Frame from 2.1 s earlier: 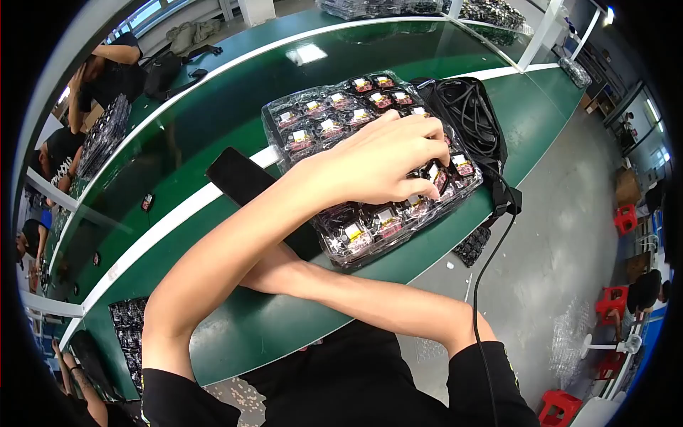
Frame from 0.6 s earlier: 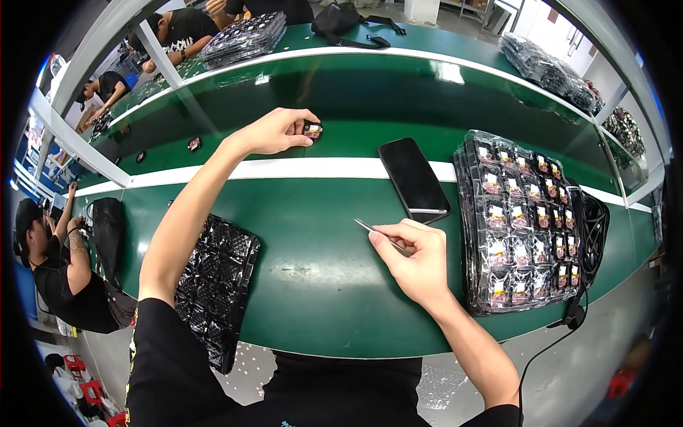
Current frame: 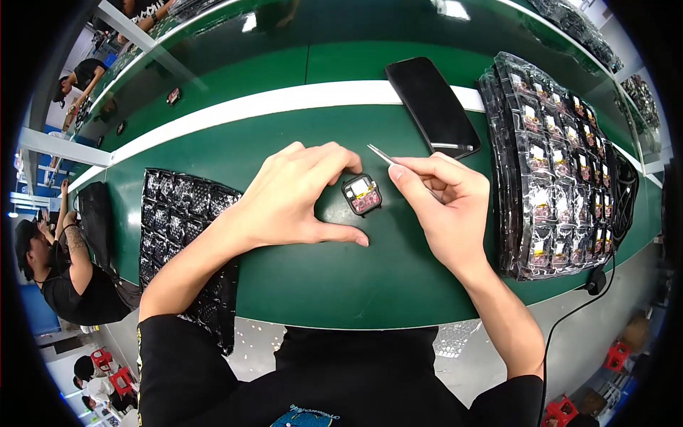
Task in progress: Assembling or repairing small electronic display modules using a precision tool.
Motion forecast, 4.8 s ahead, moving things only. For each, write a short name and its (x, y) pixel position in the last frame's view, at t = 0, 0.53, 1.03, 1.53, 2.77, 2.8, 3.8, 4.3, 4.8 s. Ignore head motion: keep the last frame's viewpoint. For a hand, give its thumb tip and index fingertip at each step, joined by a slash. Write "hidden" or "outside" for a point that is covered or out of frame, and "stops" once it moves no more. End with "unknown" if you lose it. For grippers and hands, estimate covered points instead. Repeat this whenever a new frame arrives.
metal tweezers: (393, 163) (398, 168) (395, 195) (394, 196) (391, 197) (391, 197) (405, 177) (387, 174) (379, 174)
black watch module with red circuit board: (362, 194) (353, 191) (348, 191) (349, 189) (344, 195) (344, 195) (349, 196) (519, 102) (579, 102)
left hand: (353, 237)/(355, 172) (347, 216)/(364, 173) (340, 214)/(359, 171) (335, 212)/(355, 171) (330, 216)/(354, 175) (330, 216)/(354, 175) (334, 218)/(352, 178) (425, 97)/(429, 65) (558, 103)/(562, 89)
right hand: (395, 172)/(390, 161) (403, 180)/(398, 166) (394, 197)/(390, 190) (388, 194)/(385, 186) (386, 199)/(380, 191) (386, 199)/(380, 191) (399, 177)/(397, 169) (383, 174)/(381, 165) (375, 174)/(373, 166)

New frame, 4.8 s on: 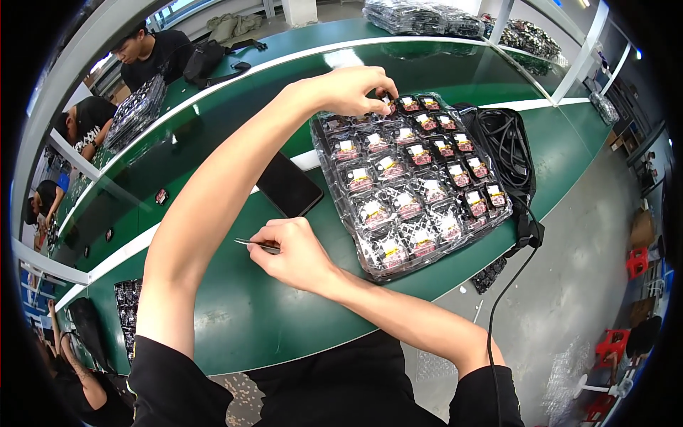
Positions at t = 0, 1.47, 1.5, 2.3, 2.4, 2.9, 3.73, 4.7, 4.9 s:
metal tweezers: (258, 244) (269, 226) (269, 227) (269, 251) (270, 252) (268, 251) stops
black watch module with red circuit board: (161, 196) (214, 251) (212, 251) (221, 253) (221, 256) (223, 258) (224, 259) (227, 263) (227, 263)
left hand: (390, 113)/(395, 97) (242, 268)/(240, 227) (244, 272)/(239, 227) (242, 276)/(239, 240) (244, 278)/(241, 243) (243, 281)/(241, 244) (241, 279)/(238, 247) (239, 284)/(239, 251) (242, 284)/(241, 253)
right hand: (254, 245)/(253, 241) (270, 231)/(267, 224) (270, 232)/(267, 224) (266, 253)/(263, 248) (268, 253)/(266, 249) (267, 253)/(262, 249) (263, 253)/(254, 246) (264, 257)/(260, 252) (265, 258)/(259, 253)

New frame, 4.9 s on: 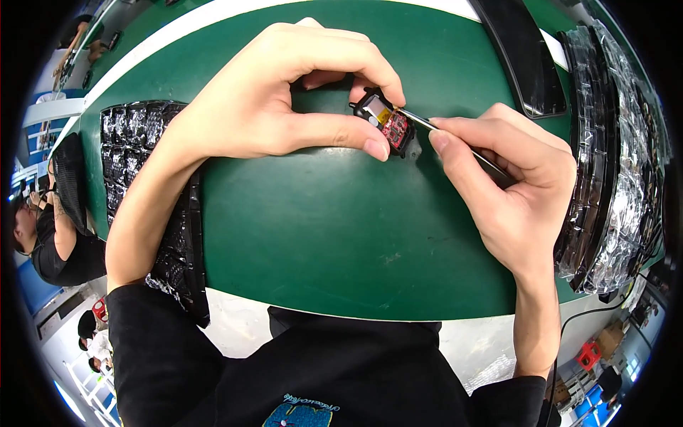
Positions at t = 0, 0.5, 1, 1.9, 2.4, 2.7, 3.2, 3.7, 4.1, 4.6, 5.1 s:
metal tweezers: (446, 137) (447, 142) (468, 130) (463, 102) (451, 103) (448, 103) (458, 122) (477, 98) (477, 100) (471, 108) (446, 147)
black watch module with red circuit board: (383, 122) (381, 124) (380, 118) hidden (638, 124) (651, 135) stops
black watch module with red circuit board: (144, 18) (144, 18) (144, 18) (144, 18) (144, 18) (144, 18) outside (362, 77) (363, 110) (376, 120) (386, 132)
left hand: (363, 162)/(397, 105) (369, 158)/(393, 106) (358, 156)/(394, 88) unknown
right hand: (442, 141)/(437, 125) (441, 142)/(436, 124) (460, 131)/(461, 119) (454, 100)/(451, 83) (449, 104)/(444, 89) (446, 105)/(443, 89) (448, 121)/(446, 102) (473, 102)/(471, 90) (476, 109)/(476, 95) (470, 121)/(469, 104) (440, 147)/(440, 141)

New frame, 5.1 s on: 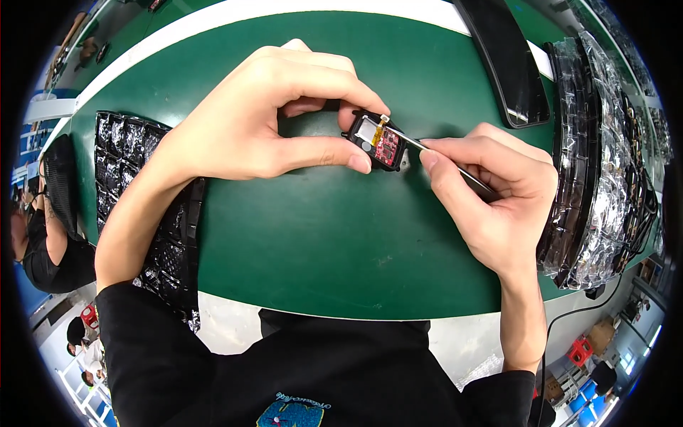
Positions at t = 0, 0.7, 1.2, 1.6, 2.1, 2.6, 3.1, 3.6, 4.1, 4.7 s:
metal tweezers: (435, 156) (440, 158) (433, 155) (433, 160) (430, 161) (425, 163) (455, 144) (456, 123) (434, 120) (438, 120)
black watch module with red circuit board: (378, 140) (379, 137) (374, 136) (370, 142) (367, 146) (364, 145) (369, 141) (346, 106) (635, 229) (628, 229)
left hand: (345, 176)/(384, 118) (343, 167)/(380, 110) (334, 166)/(372, 112) (328, 171)/(369, 114) (336, 171)/(372, 124) (333, 173)/(366, 126) (331, 167)/(374, 116) (327, 142)/(348, 79) (608, 228)/(635, 202) (614, 172)/(641, 180)
right hand: (430, 156)/(430, 150) (430, 156)/(429, 133) (425, 153)/(423, 133) (425, 160)/(421, 142) (420, 161)/(416, 143) (419, 163)/(415, 147) (444, 142)/(443, 123) (447, 119)/(445, 101) (433, 125)/(427, 124) (432, 123)/(429, 112)

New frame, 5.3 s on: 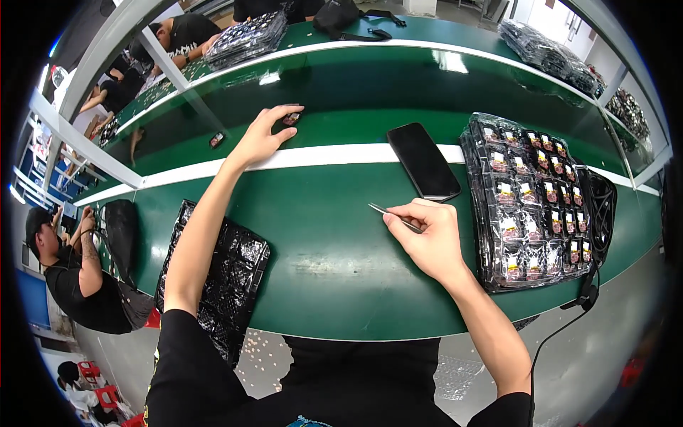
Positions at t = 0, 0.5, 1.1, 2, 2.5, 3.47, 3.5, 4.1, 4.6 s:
metal tweezers: (395, 218) (405, 209) (390, 215) (385, 229) (386, 230) (383, 231) (383, 231) (382, 233) (390, 222)
black watch module with red circuit board: (290, 118) (324, 151) (346, 219) (347, 222) stops
left hand: (294, 131)/(302, 108) (320, 162)/(337, 136) (339, 241)/(353, 207) (342, 250)/(355, 211) (344, 246)/(354, 209) (339, 248)/(354, 214) (340, 248)/(353, 214) (341, 252)/(353, 219) (341, 247)/(354, 213)
right hand: (390, 218)/(390, 211) (400, 212)/(399, 206) (389, 221)/(389, 213) (385, 230)/(380, 224) (382, 230)/(377, 216) (382, 232)/(377, 224) (381, 232)/(376, 224) (379, 235)/(374, 226) (385, 222)/(383, 215)

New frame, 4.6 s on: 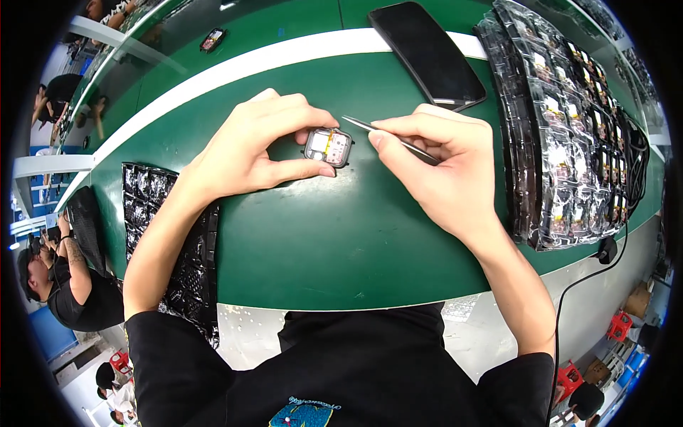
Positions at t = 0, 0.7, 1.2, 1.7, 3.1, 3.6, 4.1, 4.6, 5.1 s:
metal tweezers: (390, 139) (380, 145) (365, 142) (362, 147) (391, 121) (388, 151) stops
black watch module with red circuit board: (328, 147) (583, 168) (614, 218) (614, 218) hidden hidden hidden hidden hidden
black watch module with red circuit board: (212, 39) (212, 39) (212, 39) (212, 39) (324, 119) (341, 149) stops
left hand: (321, 177)/(333, 127) (538, 187)/(569, 123) (588, 201)/(622, 194) (259, 35)/(255, 0) (317, 153)/(326, 97) (326, 183)/(344, 130) (325, 181)/(342, 127) (322, 180)/(340, 127) (322, 176)/(335, 125)
right hand: (381, 139)/(377, 127) (358, 138)/(362, 121) (346, 135)/(344, 112) (360, 152)/(354, 141) (396, 131)/(389, 119) (387, 151)/(380, 145) (385, 149)/(381, 144) (382, 151)/(381, 150) (379, 151)/(374, 134)

